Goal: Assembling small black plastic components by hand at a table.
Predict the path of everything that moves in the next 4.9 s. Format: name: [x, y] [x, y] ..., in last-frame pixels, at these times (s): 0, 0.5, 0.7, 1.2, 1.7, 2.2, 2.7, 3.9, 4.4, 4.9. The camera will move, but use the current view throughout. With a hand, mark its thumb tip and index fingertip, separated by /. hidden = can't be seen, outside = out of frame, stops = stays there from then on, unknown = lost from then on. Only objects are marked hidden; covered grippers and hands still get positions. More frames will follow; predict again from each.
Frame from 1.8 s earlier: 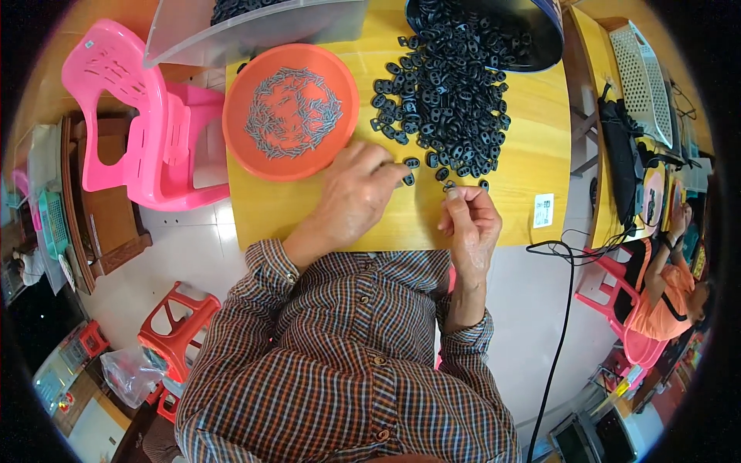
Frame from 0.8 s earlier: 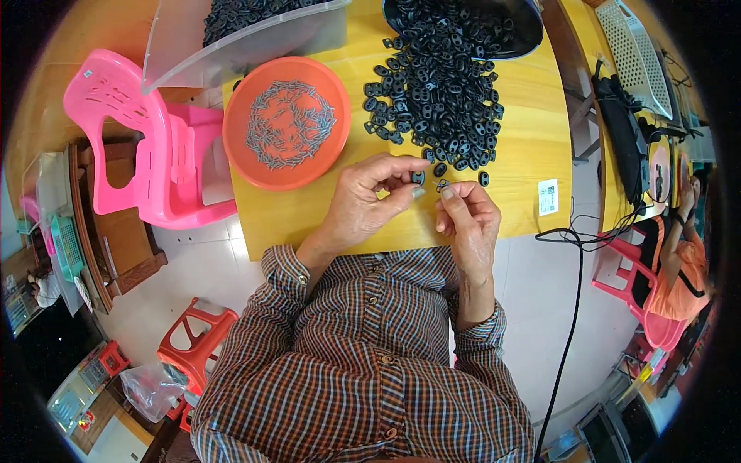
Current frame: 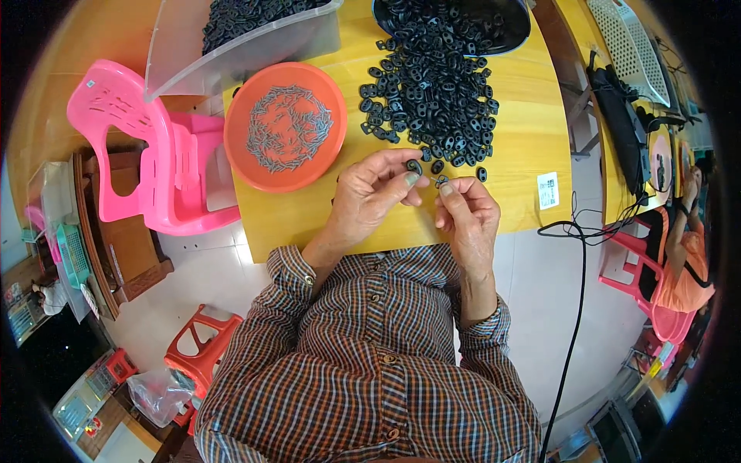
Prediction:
black oval plastic shell: [413, 168] [420, 175] [422, 175] [424, 174] [422, 175] [422, 175] [426, 179] [426, 186] [424, 191] [427, 205]
left hand: [411, 176]/[418, 154] [416, 185]/[420, 164] [418, 188]/[422, 165] [417, 186]/[422, 169] [420, 188]/[428, 165] [419, 187]/[424, 164] [421, 193]/[430, 169] [418, 196]/[430, 174] [416, 199]/[429, 179] [422, 212]/[437, 194]
right hand: [448, 186]/[445, 191] [451, 184]/[449, 188] [452, 183]/[449, 185] [457, 181]/[452, 182] [459, 183]/[454, 183] [445, 188]/[443, 191] [442, 189]/[441, 193] [437, 193]/[439, 198] [439, 196]/[437, 194] [438, 207]/[438, 209]

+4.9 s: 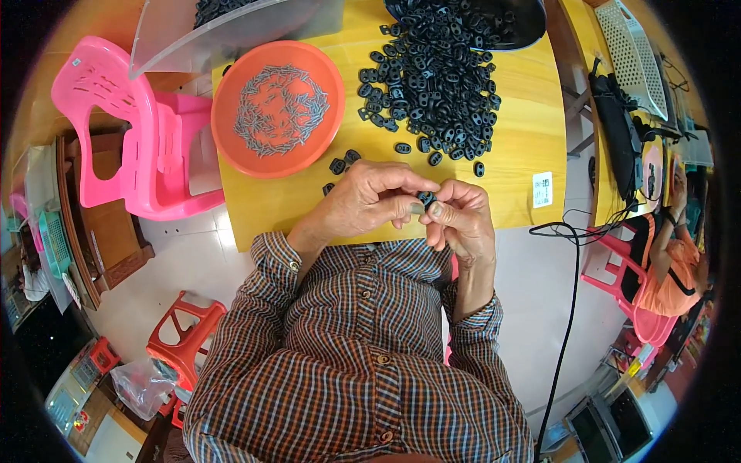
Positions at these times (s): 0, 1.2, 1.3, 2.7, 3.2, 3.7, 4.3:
black oval plastic shell: [426, 199] [392, 194] [392, 193] [377, 184] stops
left hand: [418, 205]/[435, 188] [260, 454]/outside outside [207, 408]/[247, 389] [305, 130]/[302, 121] [395, 152]/[398, 143] [402, 164]/[400, 156]
right hand: [435, 201]/[434, 202] [401, 197]/[401, 202] [399, 197]/[399, 203] [379, 181]/[378, 176] [236, 383]/[226, 369] [241, 393]/[241, 387] [244, 385]/[237, 371]

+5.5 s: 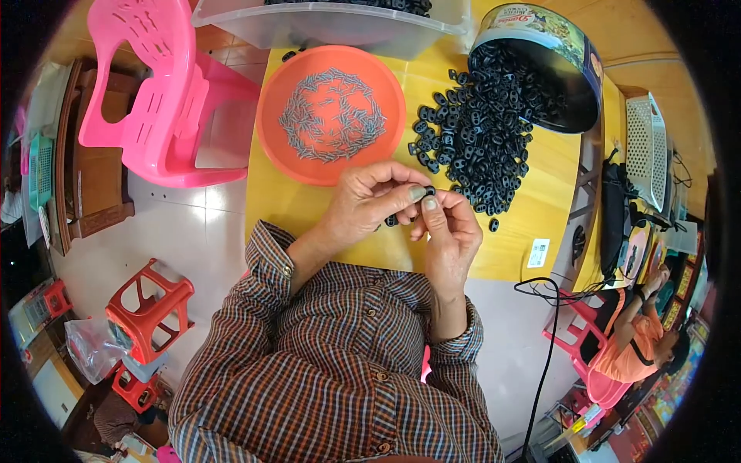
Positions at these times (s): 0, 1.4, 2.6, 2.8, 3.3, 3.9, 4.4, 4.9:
black oval plastic shell: [428, 192] [430, 202] [429, 212] stops
left hand: [416, 189]/[425, 184] [420, 195]/[430, 193] [378, 183]/[382, 168] [322, 178]/[318, 158] [343, 189]/[340, 164] [340, 189]/[331, 159] [337, 192]/[327, 163] [341, 191]/[332, 159]
right hand: [432, 201]/[427, 197] [446, 209]/[441, 204] [432, 217]/[432, 214] stops

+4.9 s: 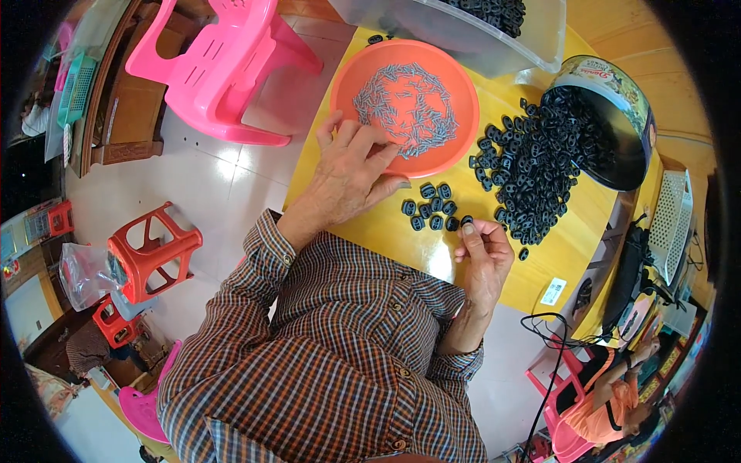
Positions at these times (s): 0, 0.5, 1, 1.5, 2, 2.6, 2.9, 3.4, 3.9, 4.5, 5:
black oval plastic shell: [467, 221] [467, 221] [467, 222] [467, 222] [466, 221] [484, 231] stops
left hand: [395, 183]/[395, 150] [394, 180]/[391, 152] [384, 171]/[385, 153] [383, 174]/[387, 168] [397, 173]/[398, 168] [447, 221]/[458, 215] [472, 220]/[482, 217] [470, 217]/[483, 212] [473, 215]/[485, 212] [469, 215]/[485, 209] [470, 214]/[491, 205]

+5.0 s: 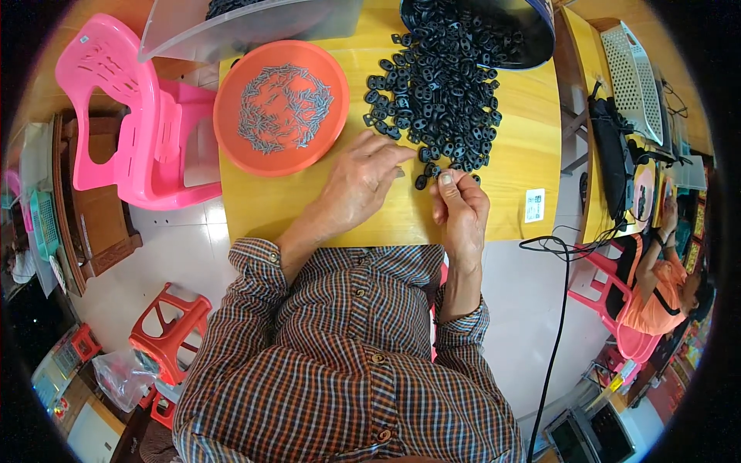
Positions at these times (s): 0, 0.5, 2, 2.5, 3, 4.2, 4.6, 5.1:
small black plastic insert: [441, 175] hidden [392, 178] [409, 182] [384, 165] [374, 157] [376, 157] [381, 162]
left hand: [392, 170]/[407, 151] [402, 195]/[413, 180] [388, 187]/[397, 170] [403, 191]/[413, 175] [381, 176]/[391, 157] [370, 168]/[380, 148] [372, 167]/[381, 150] [375, 170]/[386, 155]
right hand: [447, 174]/[439, 180] [424, 189]/[414, 199] [433, 186]/[427, 186] [436, 191]/[429, 186] [427, 190]/[427, 184] [422, 148]/[427, 140] [434, 146]/[439, 146] [432, 166]/[421, 171]

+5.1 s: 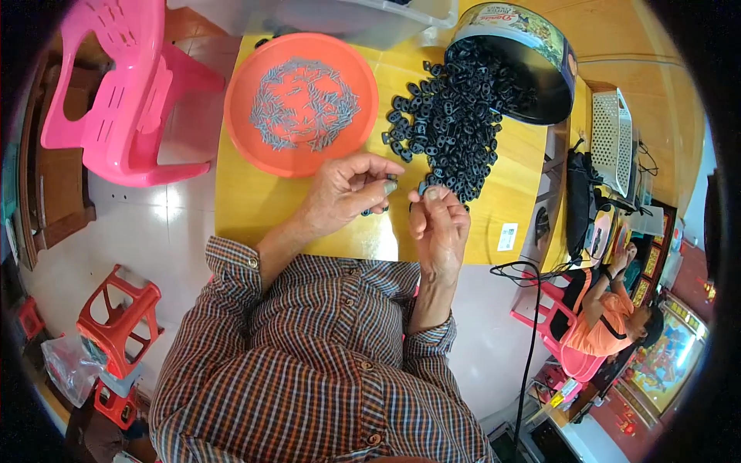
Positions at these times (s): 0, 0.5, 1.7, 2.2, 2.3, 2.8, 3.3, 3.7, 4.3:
black oval plastic shell: hidden hidden hidden hidden hidden hidden hidden [428, 185] [412, 195]
right hand: [436, 191]/[425, 193] [439, 211]/[444, 211] [448, 192]/[451, 189] [442, 183]/[446, 179] [442, 185]/[445, 182] [422, 160]/[430, 162] [437, 164]/[440, 163] [440, 185]/[428, 189] [426, 194]/[419, 195]

